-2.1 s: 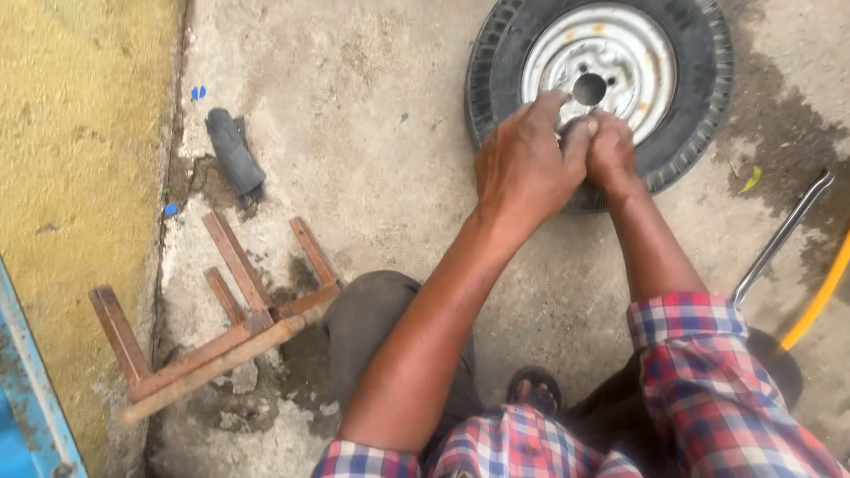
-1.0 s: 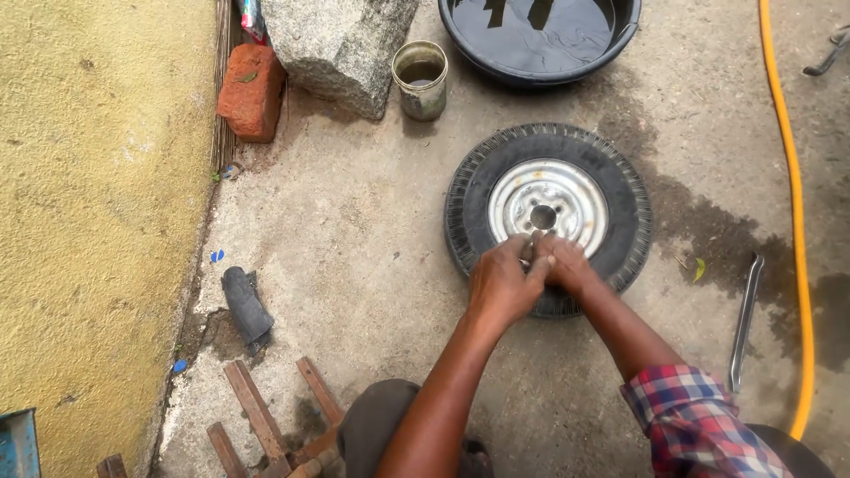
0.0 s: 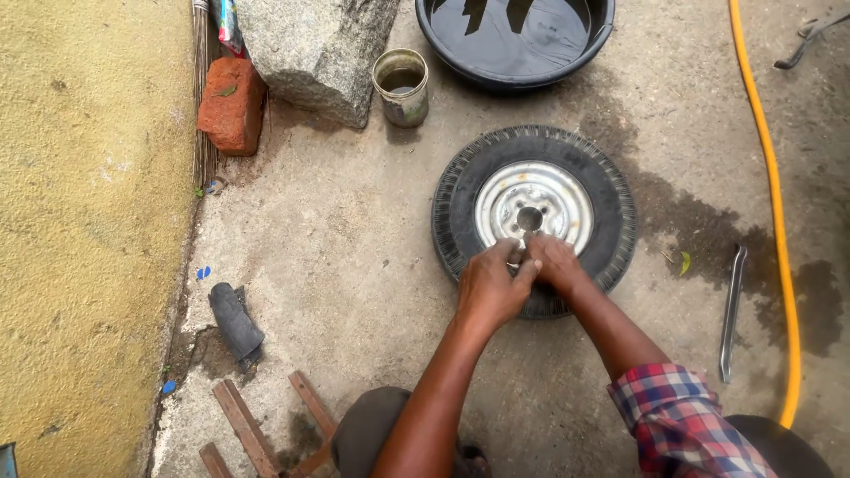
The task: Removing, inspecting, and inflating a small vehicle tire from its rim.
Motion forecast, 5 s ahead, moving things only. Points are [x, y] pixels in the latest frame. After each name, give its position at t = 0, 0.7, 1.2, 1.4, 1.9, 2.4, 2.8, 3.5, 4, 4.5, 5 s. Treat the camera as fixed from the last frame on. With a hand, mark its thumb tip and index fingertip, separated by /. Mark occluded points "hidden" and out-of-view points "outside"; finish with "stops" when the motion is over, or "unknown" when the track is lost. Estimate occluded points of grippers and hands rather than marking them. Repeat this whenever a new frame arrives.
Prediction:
small tire on silver rim: [533, 219] [533, 219] [533, 219] [533, 219] [533, 219] [531, 219] [478, 225] [441, 223] [327, 208] stops
left hand: [533, 266]/[516, 251] [533, 268]/[520, 259] [534, 269]/[518, 249] [533, 270]/[519, 251] [532, 273]/[514, 249] [533, 283]/[511, 260] [564, 284]/[539, 254] [556, 309]/[539, 272] [516, 246]/[502, 241] [542, 238]/[505, 193] [537, 249]/[511, 240]
right hand: [525, 242]/[533, 257] [517, 258]/[525, 250] [514, 240]/[519, 255] [515, 248]/[521, 249] [565, 235]/[575, 233] [618, 247]/[605, 251] [525, 306]/[509, 313] [534, 258]/[513, 245] [481, 245]/[490, 244] [552, 296]/[528, 304] [714, 421]/[728, 392]

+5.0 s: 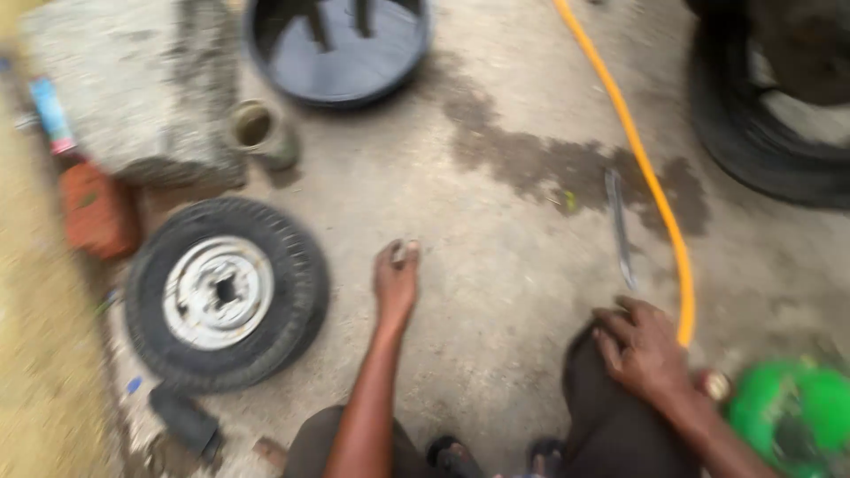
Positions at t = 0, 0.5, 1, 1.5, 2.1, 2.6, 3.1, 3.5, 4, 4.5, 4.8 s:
small yellow-handled screwdriver: hidden [659, 322] [659, 322] [746, 341] hidden hidden hidden hidden hidden hidden hidden
red-handled pressure gauge: [713, 389] [713, 389] [713, 389] [713, 389] [713, 389] [720, 412] [689, 431] stops
orange and brown sanding block: hidden outside outside outside outside outside outside outside [821, 448] [793, 433] [793, 433]
dark flat tire lever: hidden [662, 347] [662, 347] [662, 347] [662, 347] [662, 347] [662, 347] [662, 347] [662, 347] [650, 359] [622, 371]
left hand: [412, 245]/[395, 243] [441, 263]/[423, 250] [456, 277]/[440, 261] [456, 292]/[441, 272] [478, 297]/[457, 277] [480, 303]/[457, 283] [468, 310]/[448, 290] [461, 317]/[444, 297] [462, 315]/[443, 295] [464, 323]/[443, 301] [465, 323]/[445, 299]
right hand: [600, 335]/[604, 306] [669, 449]/[651, 457] [660, 349]/[665, 341] [735, 348]/[749, 338] [674, 419]/[694, 424] [689, 434]/[695, 431] outside outside [772, 456]/[836, 457] [632, 366]/[634, 359] [606, 375]/[607, 376]

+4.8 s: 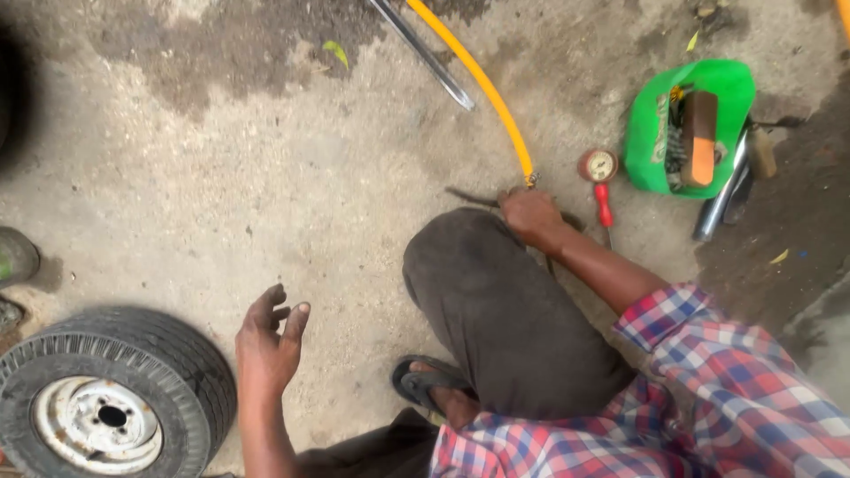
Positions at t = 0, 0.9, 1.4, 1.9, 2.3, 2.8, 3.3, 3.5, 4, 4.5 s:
dark flat tire lever: [507, 206] [414, 60] [425, 65] [460, 135] [368, 203] [478, 189] [421, 220] [435, 248] [635, 244] outside
chrome tire lever: [418, 48] [418, 48] [415, 75] [450, 152] [370, 202] [484, 203] [432, 233] [457, 260] [678, 278] outside
wooden-handled awl: [762, 150] [762, 150] [762, 150] [762, 150] [762, 150] [762, 150] [762, 150] [750, 175] [807, 175] [835, 256]
left hand: [308, 305]/[277, 290] [291, 347]/[253, 328] [300, 331]/[266, 300] [362, 206]/[352, 198] [408, 167]/[414, 177] [509, 178]/[501, 183] [436, 216]/[435, 207] [450, 250]/[447, 233] [614, 215]/[601, 212] outside/[848, 181]
right hand: [504, 209]/[509, 204] [421, 72]/[436, 34] [441, 106]/[455, 80] [489, 162]/[483, 160] [570, 223]/[557, 198] [672, 333]/[661, 314] [670, 293]/[676, 279] [721, 209]/[746, 194] [769, 180]/[771, 161] [771, 176]/[796, 161]

